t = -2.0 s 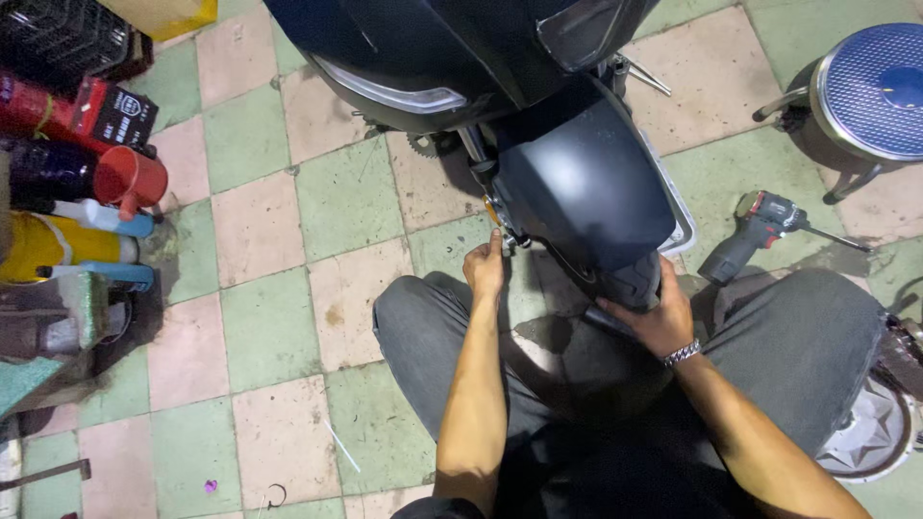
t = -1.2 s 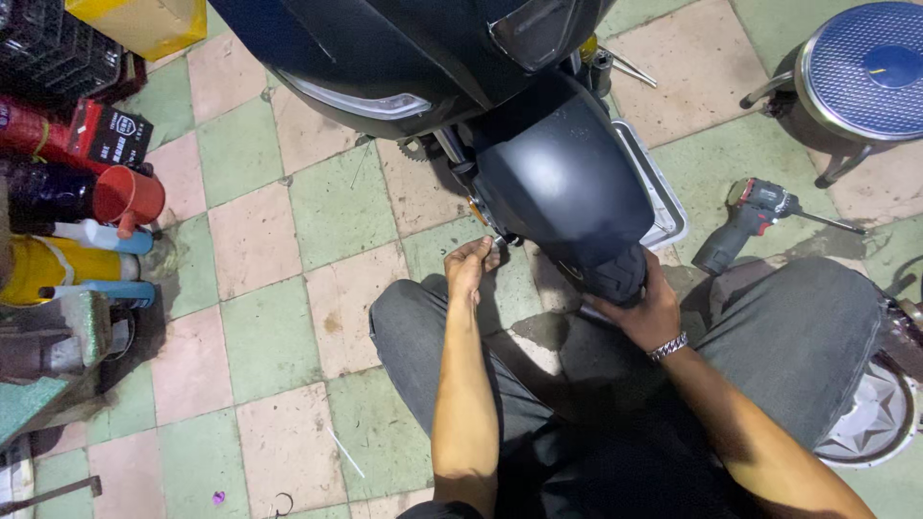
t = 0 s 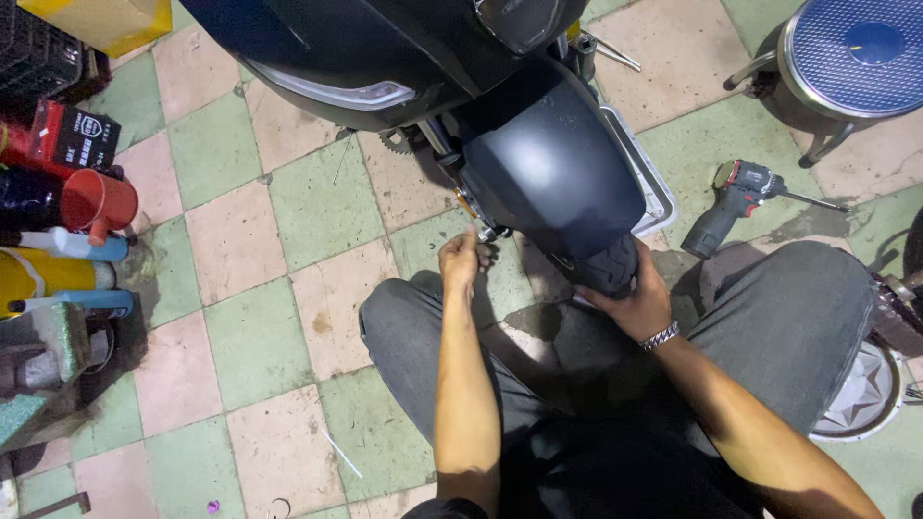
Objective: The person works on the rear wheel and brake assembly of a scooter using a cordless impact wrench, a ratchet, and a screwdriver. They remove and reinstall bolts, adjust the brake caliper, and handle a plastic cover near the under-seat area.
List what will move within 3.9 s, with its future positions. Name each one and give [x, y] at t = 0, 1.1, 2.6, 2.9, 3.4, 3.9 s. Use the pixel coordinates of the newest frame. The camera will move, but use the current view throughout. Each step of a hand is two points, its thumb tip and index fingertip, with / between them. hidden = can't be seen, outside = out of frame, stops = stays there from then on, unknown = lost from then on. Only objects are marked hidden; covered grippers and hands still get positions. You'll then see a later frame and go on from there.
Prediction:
left hand: [473, 220]/[483, 235] [476, 294]/[486, 300] outside outside outside outside
right hand: [582, 292]/[628, 234] [562, 359]/[626, 313] outside outside outside outside

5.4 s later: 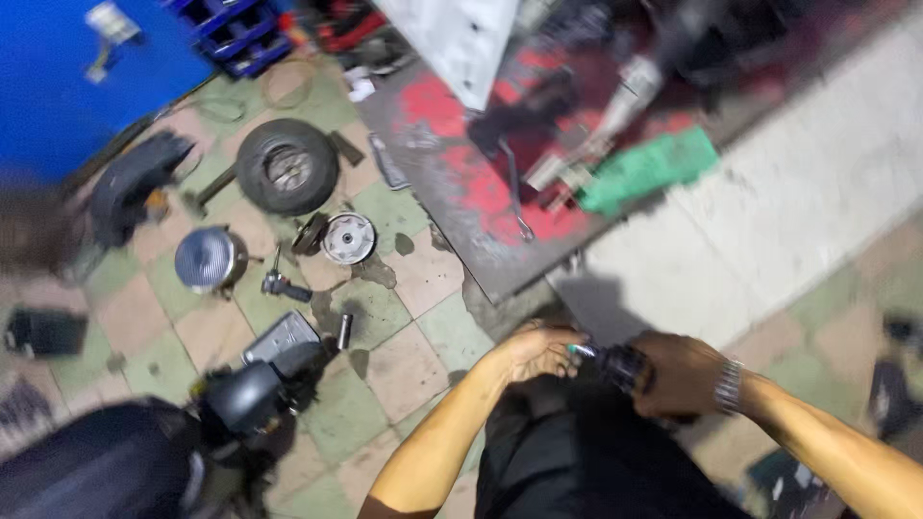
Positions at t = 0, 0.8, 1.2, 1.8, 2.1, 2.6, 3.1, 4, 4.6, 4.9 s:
orange and black cordless impact wrench: [632, 369] [633, 266] [541, 242] [280, 226] [222, 235] [234, 294] [229, 315] [232, 311] stops
chrome deep socket with teal band: [581, 350] [570, 221] [476, 223] [231, 248] [206, 278] [220, 329] [227, 358] [232, 352] [226, 352] [233, 348]
offset ring wrench: [515, 190] [494, 162] [364, 269] [287, 381] [271, 411] [269, 414] [282, 415] [273, 416] [292, 424] [309, 421]
left hand: [583, 337]/[582, 345] [516, 207]/[516, 210] [415, 318]/[404, 298] [320, 365]/[326, 362] [295, 388]/[289, 403] [288, 406]/[276, 421] [306, 412]/[302, 416] [286, 415]/[285, 422] [312, 420]/[314, 428] [345, 409]/[343, 411]
right hand: [640, 403]/[621, 356] [610, 284]/[606, 275] [521, 271]/[532, 275] [281, 249]/[280, 248] [230, 249]/[238, 248] [233, 303]/[237, 300] [235, 327]/[234, 318] [234, 322]/[234, 319] [231, 321]/[230, 317] [234, 315]/[234, 307]

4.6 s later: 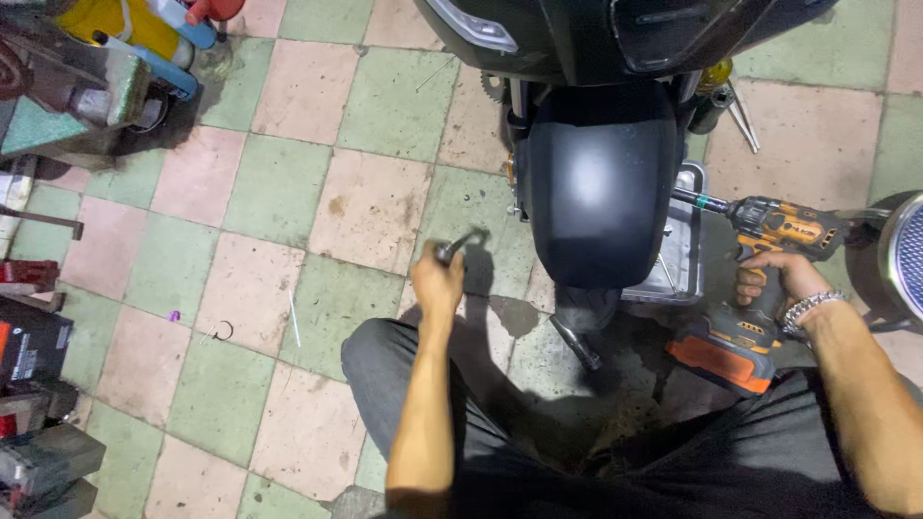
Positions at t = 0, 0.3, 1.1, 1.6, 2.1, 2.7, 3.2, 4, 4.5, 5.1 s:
orange and black cordless impact wrench: [764, 274] [769, 283] [772, 265] [778, 264] [772, 251] [771, 247] [769, 243] [759, 233] stops
chrome deep socket with teal band: [698, 199] [695, 211] [690, 210] [685, 208] [689, 201] [692, 195] [691, 192] [686, 190] [675, 195] [672, 198]
offset ring wrench: [454, 248] [440, 268] [513, 295] [476, 274] [492, 258] [491, 247] [497, 255] stops
left hand: [458, 254]/[446, 248] [429, 306]/[432, 300] [514, 323]/[511, 342] [474, 311]/[474, 311] [488, 289]/[488, 286] [491, 284]/[494, 285] [499, 287]/[497, 290] [500, 295]/[496, 296] stops
right hand: [745, 259]/[753, 264] [749, 270]/[766, 282] [714, 232]/[706, 239] [713, 236]/[714, 241] [710, 228]/[756, 231] [718, 227]/[746, 228] [721, 225]/[755, 229] [711, 214]/[728, 208] [712, 219]/[731, 212] [708, 221]/[725, 212]

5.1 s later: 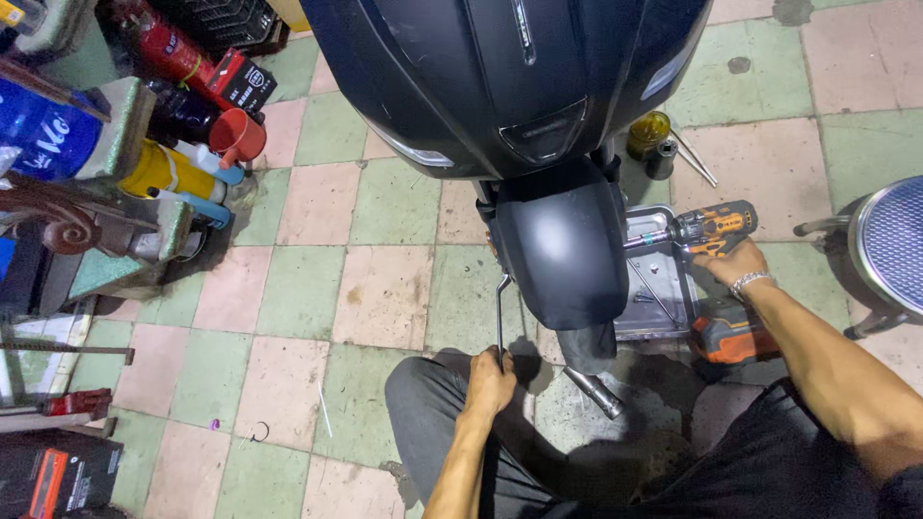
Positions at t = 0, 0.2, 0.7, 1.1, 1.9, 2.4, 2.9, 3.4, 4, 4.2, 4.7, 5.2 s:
orange and black cordless impact wrench: [721, 259] [722, 261] [721, 261] [736, 265] [857, 257] [822, 294] stops
chrome deep socket with teal band: [645, 241] [645, 240] [643, 240] [643, 250] [639, 264] [639, 264] [621, 270] [743, 296] [687, 459] [697, 517] outside outside
offset ring wrench: [500, 320] [500, 320] [495, 318] [461, 360] [614, 434] [618, 397] [614, 408] [656, 333] [683, 174] [676, 186] [536, 503] outside
silver slip-joint pliers: [691, 156] [691, 156] [691, 156] [691, 156] [691, 156] [691, 156] [691, 156] [691, 156] [691, 156] [669, 230] outside outside
left hand: [507, 354]/[504, 357] [507, 354]/[505, 357] [505, 350]/[499, 349] [474, 399]/[465, 389] [609, 462]/[602, 451] [627, 423]/[616, 422] [615, 436]/[607, 441] [683, 360]/[674, 339] [733, 185]/[705, 187] [718, 205]/[704, 214] outside outside
right hand: [686, 255]/[700, 244] [686, 254]/[700, 242] [675, 255]/[694, 232] [693, 263]/[711, 238] [822, 240]/[858, 226] [711, 308]/[714, 311] [628, 257]/[631, 256] [744, 307]/[739, 277] [667, 464]/[659, 454] [668, 507]/[664, 511] outside outside

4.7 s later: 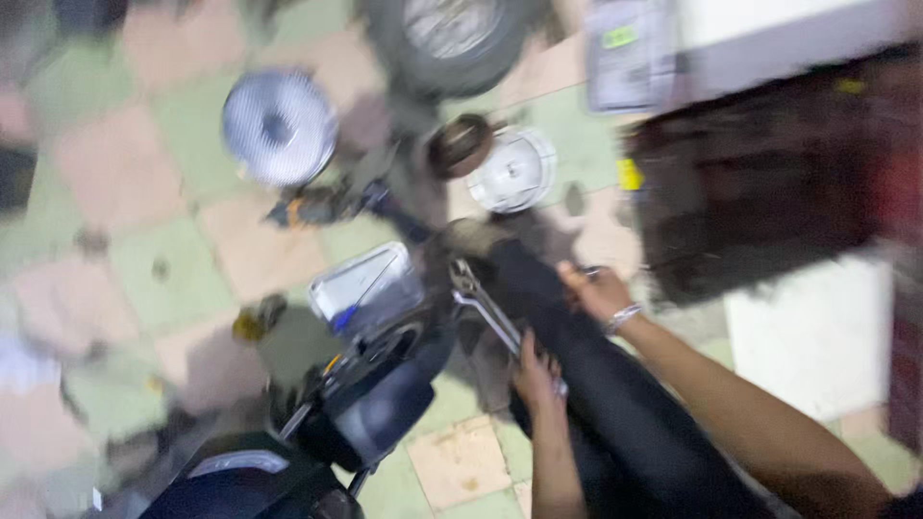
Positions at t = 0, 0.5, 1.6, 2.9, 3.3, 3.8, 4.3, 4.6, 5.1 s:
chrome deep socket with teal band: [590, 272] [788, 483] outside hidden hidden hidden hidden hidden hidden
offset ring wrench: [495, 326] [735, 390] hidden outside outside hidden hidden hidden hidden
silver slip-joint pliers: [485, 306] [814, 403] hidden outside outside hidden hidden hidden hidden
short black socket: hidden hidden hidden [766, 389] [560, 431] [489, 461] outside outside outside
black impact socket: hidden hidden hidden [860, 415] [646, 414] [523, 396] outside outside outside
left hand: [527, 331]/[529, 337] [770, 474]/[748, 457] outside [803, 390]/[763, 376] [578, 426]/[556, 413] [492, 453]/[482, 443] outside outside outside
right hand: [564, 268]/[574, 297] [755, 476]/[744, 470] outside [848, 445]/[814, 404] [649, 447]/[621, 421] [533, 425]/[519, 394] outside outside outside

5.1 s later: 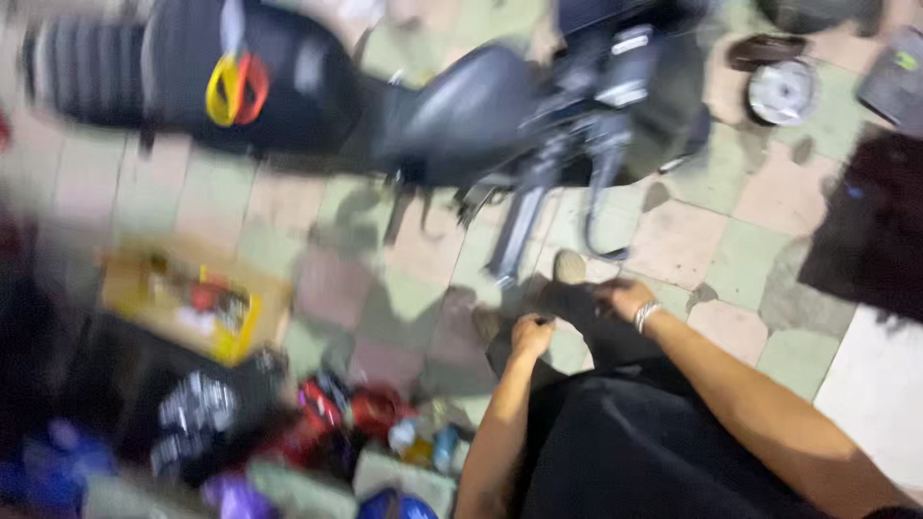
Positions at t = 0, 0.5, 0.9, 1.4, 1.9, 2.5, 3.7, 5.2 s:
orange and black cordless impact wrench: [646, 18] [646, 18] [646, 18] [646, 18] [653, 28] [596, 27] outside outside
grey and red cordless driver with long bit: [673, 64] [673, 64] [673, 64] [673, 64] [677, 68] [682, 71] outside hidden
short black socket: [541, 320] [615, 230] [674, 158] [750, 65] hidden hidden hidden hidden
black impact socket: [725, 283] [785, 306] [841, 201] [845, 47] hidden hidden hidden outside
left hand: [561, 315]/[553, 312] [709, 260]/[704, 262] [770, 170]/[768, 179] [775, 39]/[746, 60] outside/[639, 21] [622, 1]/[595, 15] outside [573, 3]/outside
right hand: [595, 289]/[595, 290] [785, 282]/[772, 279] [837, 197]/[814, 198] [831, 34]/[820, 44] [664, 77]/[668, 77] [668, 81]/[697, 67] outside outside

